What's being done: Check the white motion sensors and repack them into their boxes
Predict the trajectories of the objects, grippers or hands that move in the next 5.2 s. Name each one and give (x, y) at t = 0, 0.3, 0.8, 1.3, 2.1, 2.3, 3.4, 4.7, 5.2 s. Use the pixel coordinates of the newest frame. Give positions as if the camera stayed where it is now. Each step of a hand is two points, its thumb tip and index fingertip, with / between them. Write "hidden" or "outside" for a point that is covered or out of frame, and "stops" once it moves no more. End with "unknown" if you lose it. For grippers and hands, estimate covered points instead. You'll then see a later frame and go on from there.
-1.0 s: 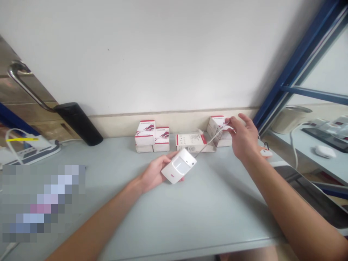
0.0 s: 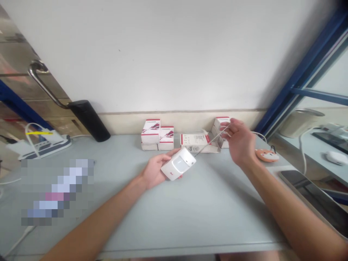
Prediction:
white motion sensor with antenna: (178, 164) (175, 160) (173, 158) (174, 158) (173, 156) (175, 157) (177, 158) (185, 158) (181, 159)
clear plastic bag: hidden hidden hidden hidden (201, 139) (204, 139) (202, 143) (182, 132) (180, 135)
left hand: (171, 158)/(183, 149) (170, 154)/(180, 146) (169, 151)/(179, 147) (168, 152)/(178, 147) (169, 151)/(177, 143) (172, 154)/(181, 147) (173, 155)/(182, 145) (179, 155)/(179, 149) (181, 157)/(180, 146)
right hand: (233, 124)/(232, 121) (205, 139)/(202, 135) (192, 152)/(186, 145) (203, 140)/(199, 136) (218, 127)/(213, 124) (223, 125)/(217, 122) (221, 128)/(215, 126) (189, 148)/(192, 154) (187, 157)/(188, 155)

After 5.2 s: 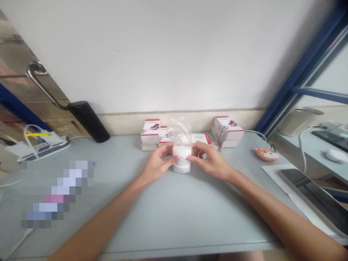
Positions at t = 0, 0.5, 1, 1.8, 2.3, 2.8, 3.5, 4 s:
white motion sensor with antenna: (182, 159) (182, 153) (181, 152) (182, 151) (178, 144) (172, 140) (175, 142) (176, 144)
clear plastic bag: (180, 135) (182, 140) (181, 145) (182, 148) (177, 142) (172, 140) (176, 142) (176, 145)
left hand: (182, 157)/(180, 146) (182, 161)/(181, 150) (182, 162)/(179, 147) (184, 163)/(180, 154) (177, 149)/(182, 147) (175, 148)/(176, 142) (176, 146)/(177, 141) (181, 152)/(180, 147)
right hand: (187, 157)/(188, 155) (187, 160)/(187, 158) (187, 166)/(183, 158) (188, 162)/(185, 160) (188, 156)/(189, 157) (197, 147)/(197, 148) (192, 146)/(190, 140) (186, 156)/(188, 152)

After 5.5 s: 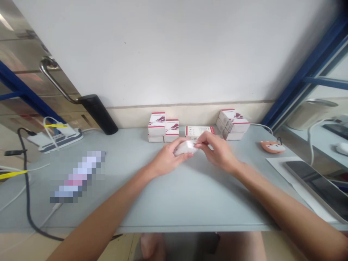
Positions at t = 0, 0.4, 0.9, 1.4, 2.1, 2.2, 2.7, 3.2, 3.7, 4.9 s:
white motion sensor with antenna: (186, 148) (179, 160) (179, 160) (189, 145) (186, 145) (187, 142) (188, 134) (184, 150) (212, 127) (214, 127)
clear plastic bag: (186, 148) (179, 160) (179, 160) (189, 145) (186, 145) (187, 142) (187, 134) (184, 149) (212, 127) (214, 125)
white and red sensor box: (198, 133) (198, 133) (198, 133) (198, 133) (198, 133) (198, 133) (198, 133) (198, 133) (201, 130) (193, 149)
left hand: (193, 154)/(191, 143) (189, 150)/(191, 153) (190, 152)/(192, 153) (191, 163)/(188, 135) (179, 134)/(184, 149) (173, 129)/(186, 142) (173, 130)/(177, 139) (180, 135)/(183, 147) (199, 130)/(197, 123) (186, 142)/(190, 147)
right hand: (196, 144)/(200, 147) (193, 145)/(196, 150) (191, 147)/(190, 143) (201, 138)/(200, 141) (201, 135)/(201, 137) (202, 135)/(201, 132) (206, 138)/(203, 132) (184, 168)/(181, 143) (204, 136)/(215, 108) (211, 143)/(209, 108)

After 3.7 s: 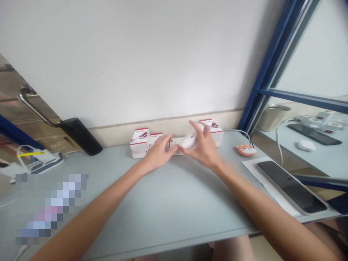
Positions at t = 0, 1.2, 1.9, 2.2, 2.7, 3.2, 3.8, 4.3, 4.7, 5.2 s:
white motion sensor with antenna: (189, 141) (189, 141) (179, 148) (175, 151) (167, 157) hidden hidden hidden hidden hidden
clear plastic bag: (189, 141) (189, 140) (179, 147) (175, 150) (166, 156) hidden hidden hidden hidden hidden
white and red sensor box: (177, 146) (167, 165) (166, 163) (157, 163) (163, 172) (159, 173) (160, 177) (160, 166) (148, 139) (151, 142)
left hand: (177, 145)/(177, 138) (164, 159)/(171, 162) (161, 154)/(171, 158) (155, 153)/(164, 151) (168, 171)/(165, 148) (171, 170)/(169, 154) (173, 170)/(172, 150) (149, 150)/(154, 149) (136, 146)/(132, 141) (140, 149)/(138, 146)
right hand: (183, 149)/(188, 124) (189, 156)/(182, 125) (186, 145)/(183, 126) (175, 161)/(171, 139) (185, 157)/(177, 147) (171, 172)/(162, 160) (170, 168)/(158, 167) (166, 183)/(166, 149) (152, 147)/(158, 135) (158, 150)/(157, 133)

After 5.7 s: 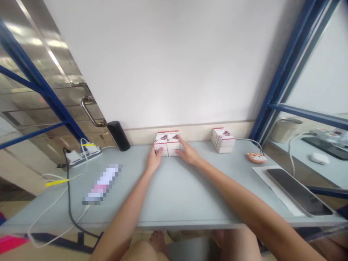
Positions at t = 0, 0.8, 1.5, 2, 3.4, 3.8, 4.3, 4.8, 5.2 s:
white and red sensor box: (227, 139) (189, 145) (187, 150) (186, 157) (181, 154) stops
left hand: (162, 148)/(159, 146) (186, 157)/(180, 146) (186, 162)/(186, 147) (192, 176)/(189, 153) (175, 163)/(186, 151) (177, 162)/(186, 149) (177, 162)/(185, 151) (177, 162)/(185, 152) (175, 160)/(184, 152)
right hand: (178, 150)/(179, 135) (198, 147)/(196, 135) (192, 151)/(193, 140) (197, 145)/(194, 141) (191, 157)/(189, 156) (193, 150)/(192, 150) (201, 154)/(203, 155) (195, 153)/(189, 154) (195, 158)/(191, 157)

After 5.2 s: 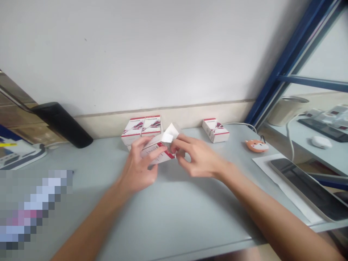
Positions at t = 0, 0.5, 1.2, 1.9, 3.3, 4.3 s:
white and red sensor box: (159, 149) (156, 146) (160, 144) (162, 155) (191, 133) (180, 135)
white motion sensor: hidden hidden hidden hidden (219, 116) (179, 154)
clear plastic bag: hidden hidden hidden hidden (222, 115) (197, 107)
left hand: (153, 159)/(164, 150) (153, 157)/(161, 144) (152, 158)/(160, 148) (163, 164)/(168, 148) (180, 138)/(192, 133) (170, 152)/(175, 150)
right hand: (182, 157)/(175, 157) (188, 140)/(187, 138) (184, 136)/(180, 134) (183, 147)/(178, 147) (236, 117)/(236, 116) (217, 99)/(215, 104)

